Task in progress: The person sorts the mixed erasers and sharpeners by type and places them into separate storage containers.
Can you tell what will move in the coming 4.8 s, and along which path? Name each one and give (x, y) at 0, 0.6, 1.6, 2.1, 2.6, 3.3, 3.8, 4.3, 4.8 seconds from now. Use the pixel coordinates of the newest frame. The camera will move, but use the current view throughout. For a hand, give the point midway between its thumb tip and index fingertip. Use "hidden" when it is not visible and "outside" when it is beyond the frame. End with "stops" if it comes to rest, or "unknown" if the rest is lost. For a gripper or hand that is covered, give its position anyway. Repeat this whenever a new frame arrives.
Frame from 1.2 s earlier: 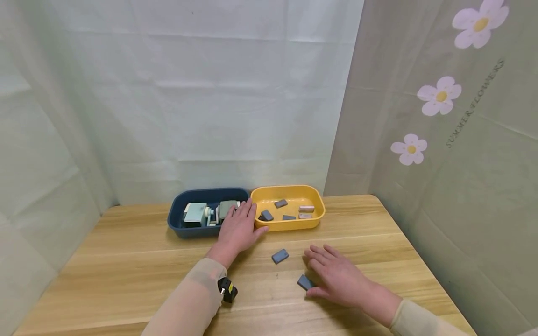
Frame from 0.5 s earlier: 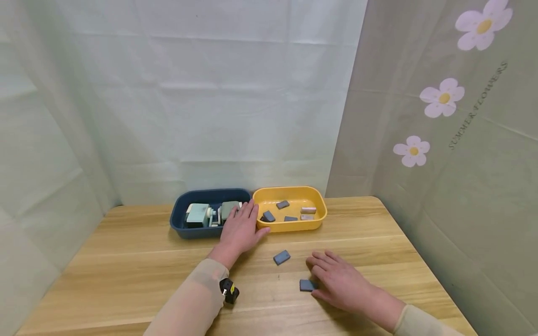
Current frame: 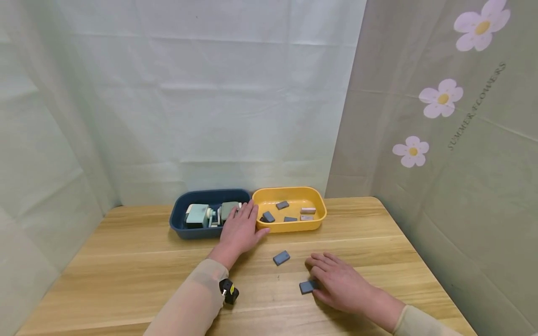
gray-blue rectangular eraser: (308, 287) (305, 278) (307, 253) (306, 235) (302, 225) (299, 213) (295, 208) stops
right hand: (304, 287) (302, 282) (304, 256) (302, 238) (298, 227) (295, 216) (292, 212) stops

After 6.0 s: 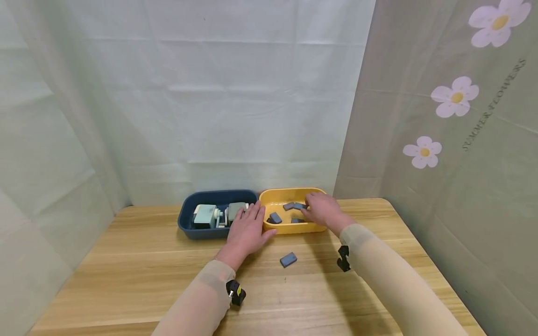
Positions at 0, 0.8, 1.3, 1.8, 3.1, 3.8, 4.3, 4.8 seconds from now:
right hand: (296, 211) (298, 209) (295, 214) (292, 222) (287, 243) (282, 255) (278, 260) (279, 260)

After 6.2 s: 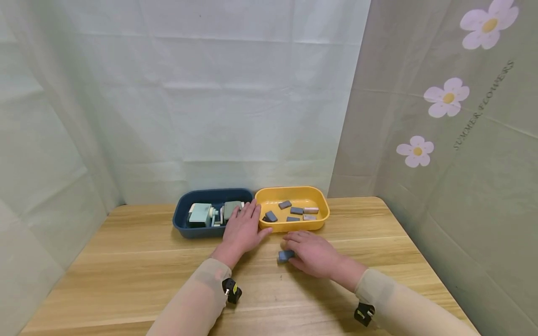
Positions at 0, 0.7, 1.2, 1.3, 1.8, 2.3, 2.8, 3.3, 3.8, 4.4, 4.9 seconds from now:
gray-blue rectangular eraser: (287, 255) (288, 243) (287, 232) (287, 229) (286, 220) (284, 212) (282, 207) stops
right hand: (277, 254) (280, 246) (280, 235) (280, 233) (279, 224) (275, 214) (275, 210) stops

